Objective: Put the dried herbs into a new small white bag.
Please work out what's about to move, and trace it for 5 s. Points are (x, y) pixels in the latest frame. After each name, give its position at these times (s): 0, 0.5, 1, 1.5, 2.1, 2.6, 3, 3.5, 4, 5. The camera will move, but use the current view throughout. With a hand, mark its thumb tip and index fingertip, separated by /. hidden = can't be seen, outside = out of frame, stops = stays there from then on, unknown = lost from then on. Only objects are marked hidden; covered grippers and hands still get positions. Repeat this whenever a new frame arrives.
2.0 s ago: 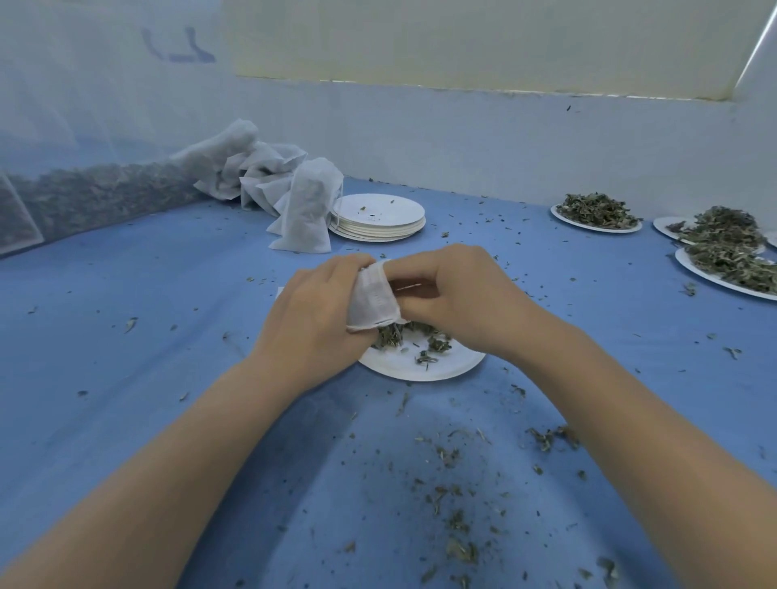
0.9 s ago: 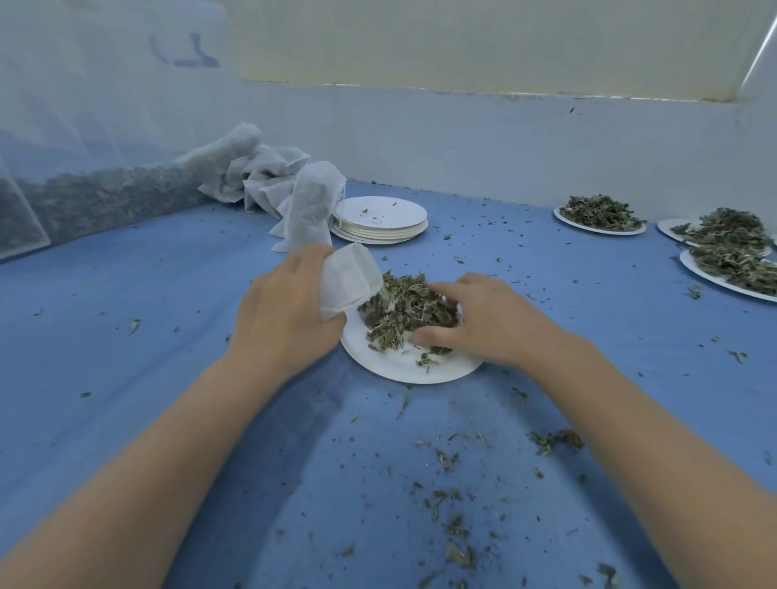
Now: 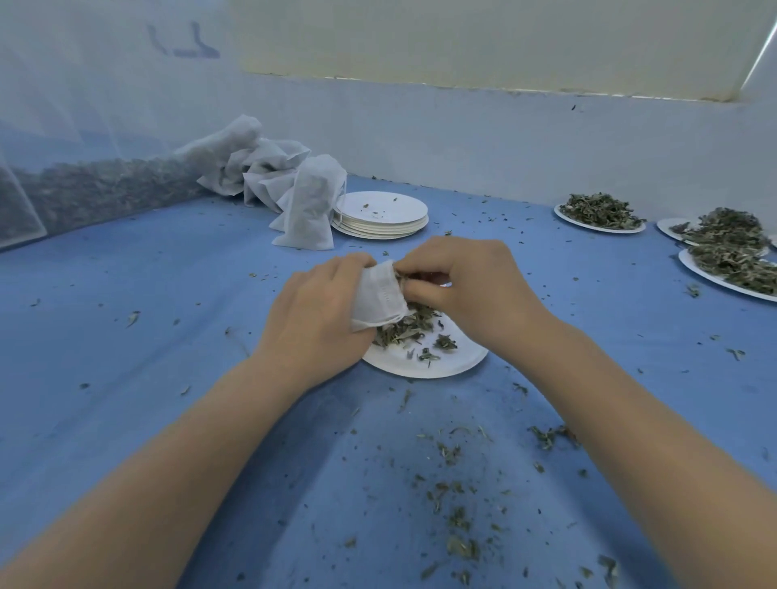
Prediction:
small white drawstring bag: (376, 298) (382, 295) (356, 287) (352, 284) (368, 298) (371, 297) (372, 296) (366, 285) (373, 299) (353, 279)
bunch of dried herbs: (408, 323) (408, 334) (401, 312) (398, 302) (408, 333) (405, 341) (410, 333) (401, 315) (406, 335) (402, 302)
left hand: (372, 314)/(370, 263) (385, 316)/(377, 264) (347, 306)/(341, 252) (339, 297)/(335, 246) (380, 312)/(362, 272) (383, 319)/(370, 262) (378, 310)/(368, 257) (370, 295)/(352, 250) (380, 316)/(364, 271) (337, 301)/(336, 252)
right hand: (392, 286)/(380, 272) (391, 292)/(380, 286) (408, 306)/(390, 275) (394, 311)/(404, 314) (386, 295)/(368, 293) (374, 295)/(363, 287) (397, 299)/(363, 285) (378, 313)/(390, 271) (384, 298)/(366, 304) (416, 255)/(402, 247)

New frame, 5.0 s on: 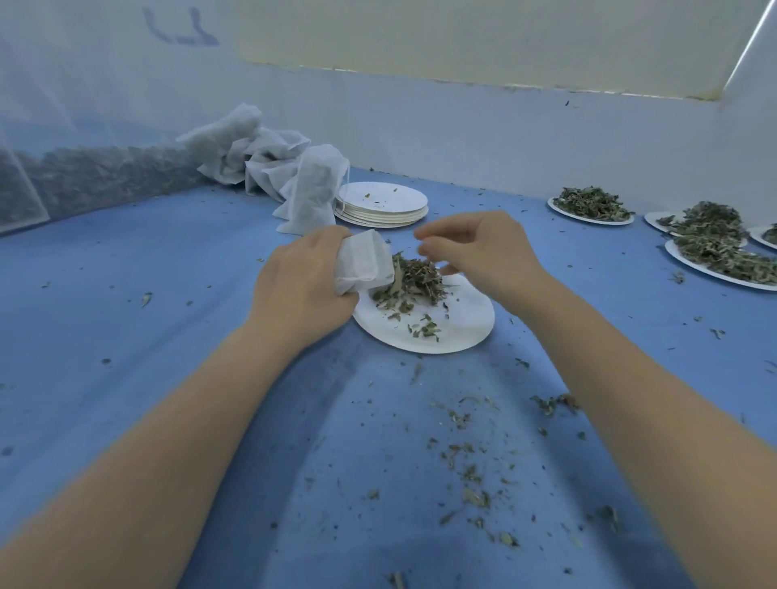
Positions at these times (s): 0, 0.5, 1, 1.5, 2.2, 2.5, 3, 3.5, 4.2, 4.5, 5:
small white drawstring bag: (362, 262) (362, 264) (361, 267) (363, 267) (394, 278) (390, 293) (353, 250) (341, 239) (345, 249) (355, 266) (363, 267)
bunch of dried herbs: (410, 283) (407, 290) (422, 256) (406, 260) (427, 326) (427, 326) (427, 326) (403, 299) (410, 264) (409, 258) (406, 257)
left hand: (347, 284)/(346, 236) (346, 284)/(346, 243) (344, 285)/(345, 244) (356, 283)/(350, 239) (403, 289)/(386, 257) (377, 299)/(387, 266) (331, 270)/(324, 227) (319, 266)/(306, 229) (320, 273)/(308, 242) (321, 285)/(315, 253) (339, 288)/(332, 250)
right hand: (425, 239)/(411, 231) (416, 307)/(423, 267) (436, 255)/(431, 239) (425, 255)/(405, 244) (400, 276)/(385, 268) (386, 300)/(390, 317) (403, 255)/(393, 245) (381, 302)/(385, 259) (412, 263)/(403, 260) (414, 245)/(400, 246) (404, 252)/(390, 254)

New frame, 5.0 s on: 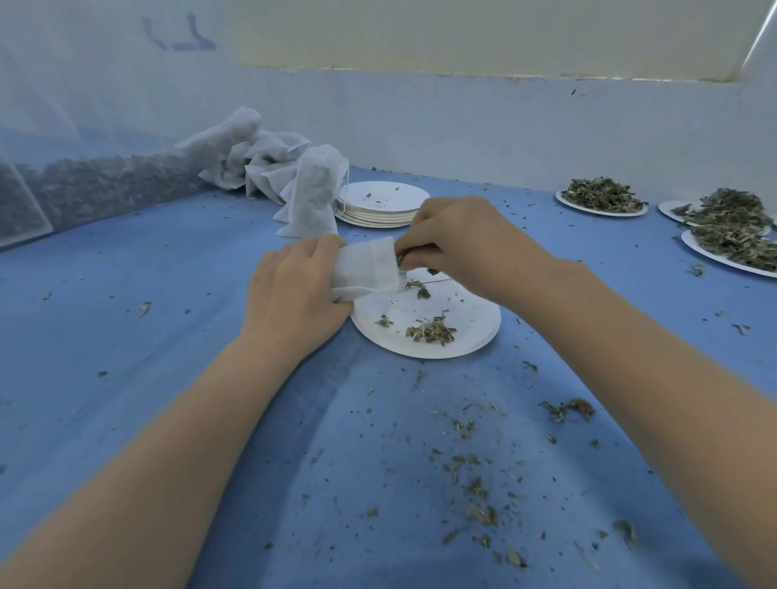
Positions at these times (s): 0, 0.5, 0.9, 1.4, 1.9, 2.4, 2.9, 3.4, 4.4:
bunch of dried herbs: (406, 259) (431, 331) (431, 331) (431, 331) (431, 331) (429, 327) (410, 329) (398, 267) hidden
left hand: (338, 292)/(331, 253) (371, 284)/(356, 243) (395, 284)/(364, 243) (398, 274)/(364, 235) (368, 271)/(339, 234) (361, 267)/(335, 230) (364, 270)/(338, 233) (371, 288)/(349, 246) (394, 275)/(357, 254)
right hand: (403, 254)/(389, 256) (392, 272)/(373, 269) (373, 271)/(370, 273) (378, 253)/(370, 251) (399, 247)/(382, 244) (420, 302)/(403, 299) (420, 328)/(410, 321) (406, 259)/(399, 270) (381, 255)/(371, 246)

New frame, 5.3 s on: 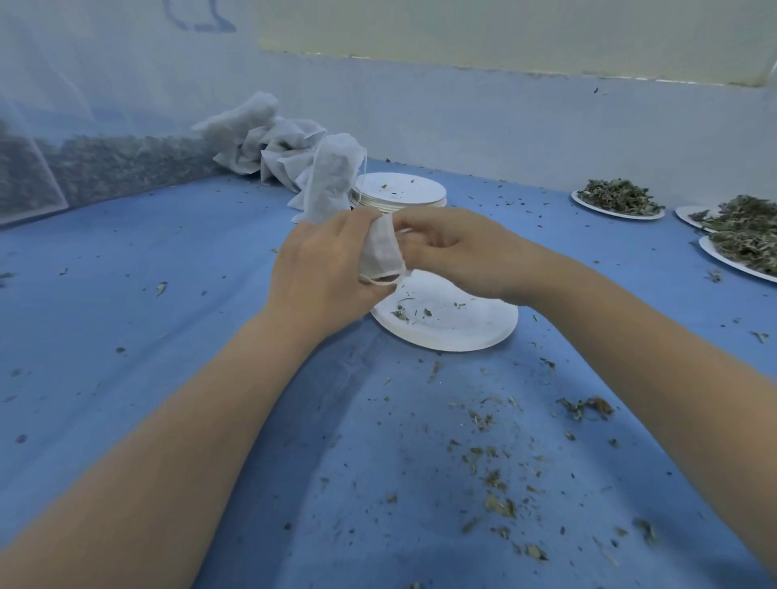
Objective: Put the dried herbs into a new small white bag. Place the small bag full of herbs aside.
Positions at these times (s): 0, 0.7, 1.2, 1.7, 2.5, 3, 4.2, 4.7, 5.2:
small white drawstring bag: (380, 251) (368, 248) (369, 251) (363, 244) (304, 157) (298, 165) (307, 179) stops
white paper plate: (443, 308) (443, 308) (443, 308) (443, 308) (428, 178) (396, 169) (401, 185) stops
left hand: (394, 271)/(368, 226) (372, 264)/(347, 230) (375, 268)/(351, 228) (387, 261)/(352, 209) (334, 172)/(286, 165) (321, 178)/(275, 164) (625, 203)/(601, 204) unknown
right hand: (389, 252)/(364, 248) (401, 300)/(375, 282) (420, 283)/(404, 287) (416, 223)/(386, 211) (401, 223)/(461, 190) (371, 185)/(419, 181) (650, 213)/(666, 213) unknown

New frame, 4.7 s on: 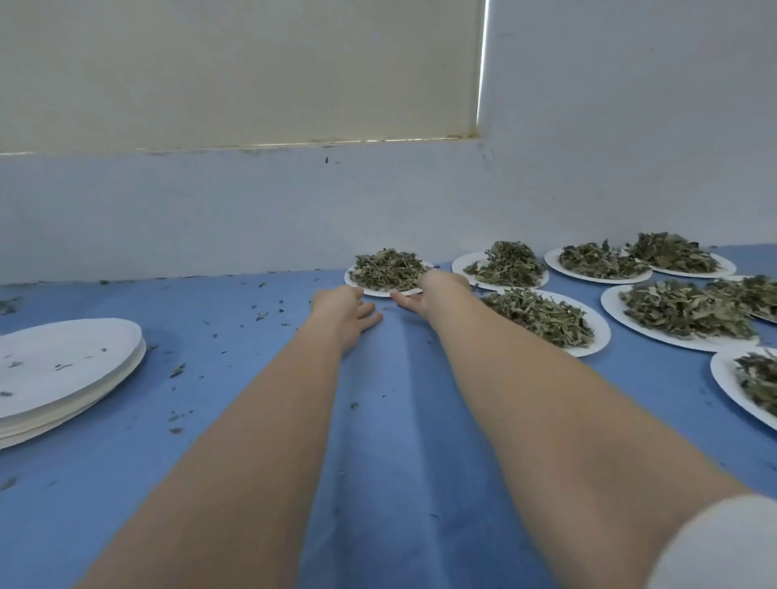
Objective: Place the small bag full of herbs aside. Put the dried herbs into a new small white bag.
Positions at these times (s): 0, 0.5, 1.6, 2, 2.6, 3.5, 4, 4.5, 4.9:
white paper plate: (390, 281) (391, 281) (350, 571) outside outside stops
bunch of dried herbs: (390, 270) (391, 271) (344, 574) outside outside stops

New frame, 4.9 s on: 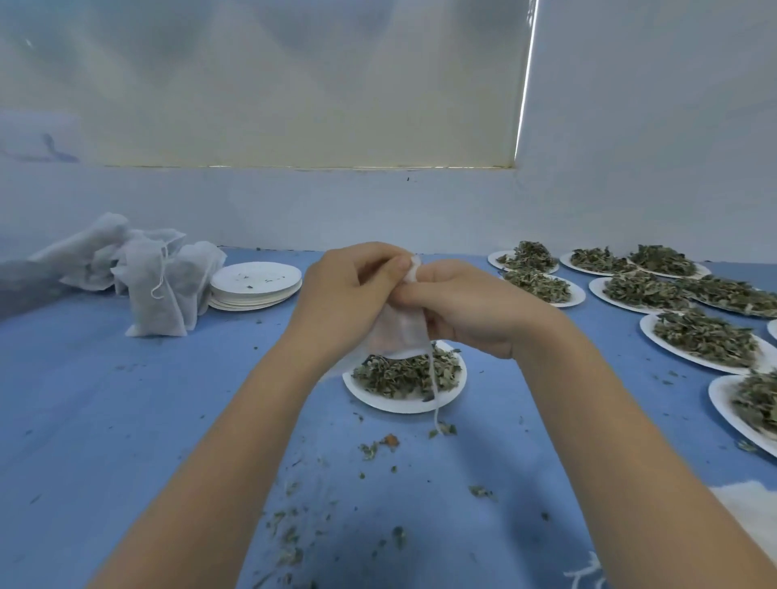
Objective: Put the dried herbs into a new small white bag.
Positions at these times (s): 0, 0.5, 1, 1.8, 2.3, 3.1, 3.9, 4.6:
small white drawstring bag: (397, 328) (425, 297) (411, 309) (344, 311) (348, 341) (369, 346) (360, 329) (363, 326)
left hand: (407, 257)/(427, 261) (436, 334)/(425, 231) (403, 306)/(406, 265) (330, 322)/(341, 275) (345, 354)/(351, 308) (375, 362)/(364, 319) (374, 347)/(362, 298) (357, 342)/(356, 294)
right hand: (385, 295)/(373, 314) (420, 270)/(388, 265) (396, 279)/(392, 288) (375, 286)/(360, 294) (380, 351)/(380, 334) (371, 343)/(370, 335) (361, 337)/(350, 316) (376, 314)/(365, 304)

